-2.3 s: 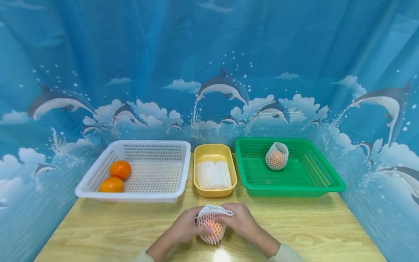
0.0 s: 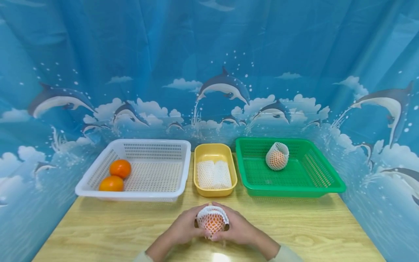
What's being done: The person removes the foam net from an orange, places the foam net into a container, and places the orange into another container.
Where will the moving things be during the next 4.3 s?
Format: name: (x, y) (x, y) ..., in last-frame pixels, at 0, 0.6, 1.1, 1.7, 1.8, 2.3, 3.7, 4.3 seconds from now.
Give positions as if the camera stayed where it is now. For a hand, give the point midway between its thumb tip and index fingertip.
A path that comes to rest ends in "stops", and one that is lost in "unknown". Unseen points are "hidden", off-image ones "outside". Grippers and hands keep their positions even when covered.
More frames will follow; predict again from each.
right hand: (211, 219) (211, 221) (211, 218) (217, 214) (217, 212) (213, 215) stops

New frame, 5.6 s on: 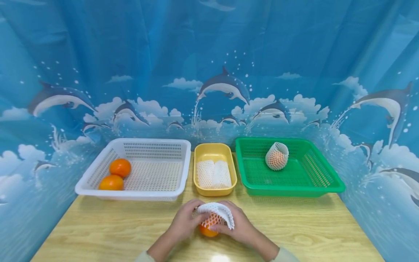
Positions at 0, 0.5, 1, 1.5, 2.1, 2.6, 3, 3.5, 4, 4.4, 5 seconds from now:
white foam net: (215, 215) (216, 212) (218, 211) (214, 204) (216, 201) (220, 184) (221, 176) (217, 170) (212, 163) (209, 165) (210, 171)
left hand: (209, 213) (211, 212) (212, 214) (209, 208) (211, 210) (211, 214) (213, 219) (213, 220) (213, 222) stops
right hand: (211, 217) (212, 214) (217, 210) (213, 213) (218, 210) (222, 197) (224, 190) (220, 184) (218, 175) (213, 172) (212, 174)

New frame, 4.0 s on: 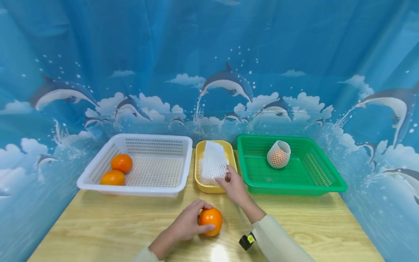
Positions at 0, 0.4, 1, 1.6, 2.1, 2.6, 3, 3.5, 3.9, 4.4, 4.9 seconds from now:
orange: (210, 222) (211, 222) (211, 223) (211, 223) (211, 223) (211, 224) (211, 228) (209, 230) (205, 233) (191, 228) (167, 192)
left hand: (213, 219) (214, 220) (214, 221) (214, 223) (214, 222) (216, 222) (215, 229) (212, 234) (209, 235) (190, 224) (162, 187)
right hand: (219, 172) (215, 170) (213, 172) (215, 174) (210, 168) (206, 170) (196, 169) (185, 174) stops

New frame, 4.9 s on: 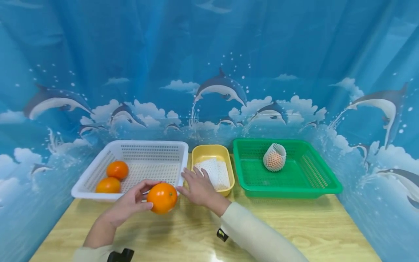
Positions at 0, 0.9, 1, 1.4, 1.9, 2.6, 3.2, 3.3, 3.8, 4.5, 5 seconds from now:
orange: (162, 198) (136, 178) (134, 178) (129, 180) (131, 184) (132, 186) (133, 186) (133, 186) stops
left hand: (158, 193) (138, 172) (136, 173) (130, 175) (133, 181) (135, 183) (136, 183) (136, 182) (135, 171) (163, 168) (188, 172)

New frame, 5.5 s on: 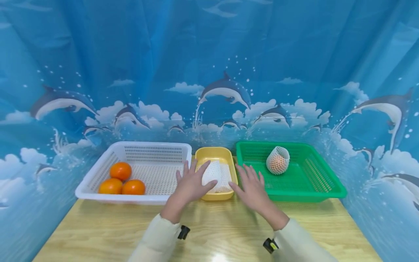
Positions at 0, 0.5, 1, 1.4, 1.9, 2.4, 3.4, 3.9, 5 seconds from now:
left hand: (212, 171) (234, 178) (248, 180) (251, 181) (259, 183) (258, 185) (257, 187) (258, 190) (256, 193)
right hand: (232, 174) (247, 170) (257, 167) (268, 155) (274, 155) (275, 153) (272, 161) stops

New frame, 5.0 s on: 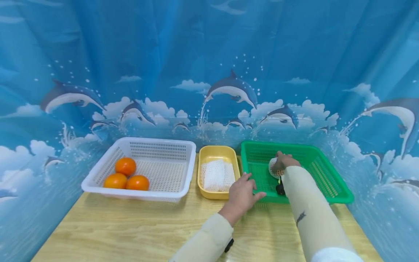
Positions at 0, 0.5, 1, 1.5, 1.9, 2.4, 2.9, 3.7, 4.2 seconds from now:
orange wrapped in white foam net: (278, 167) (275, 167) (270, 167) (269, 169) (267, 171) (262, 168) (257, 169) (243, 177) (231, 168)
left hand: (260, 193) (261, 194) (260, 192) (260, 181) (256, 173) (253, 167) (249, 166) (237, 173) (220, 167)
right hand: (274, 162) (269, 160) (267, 162) (268, 164) (268, 166) (264, 164) (260, 164) (244, 169) (242, 159)

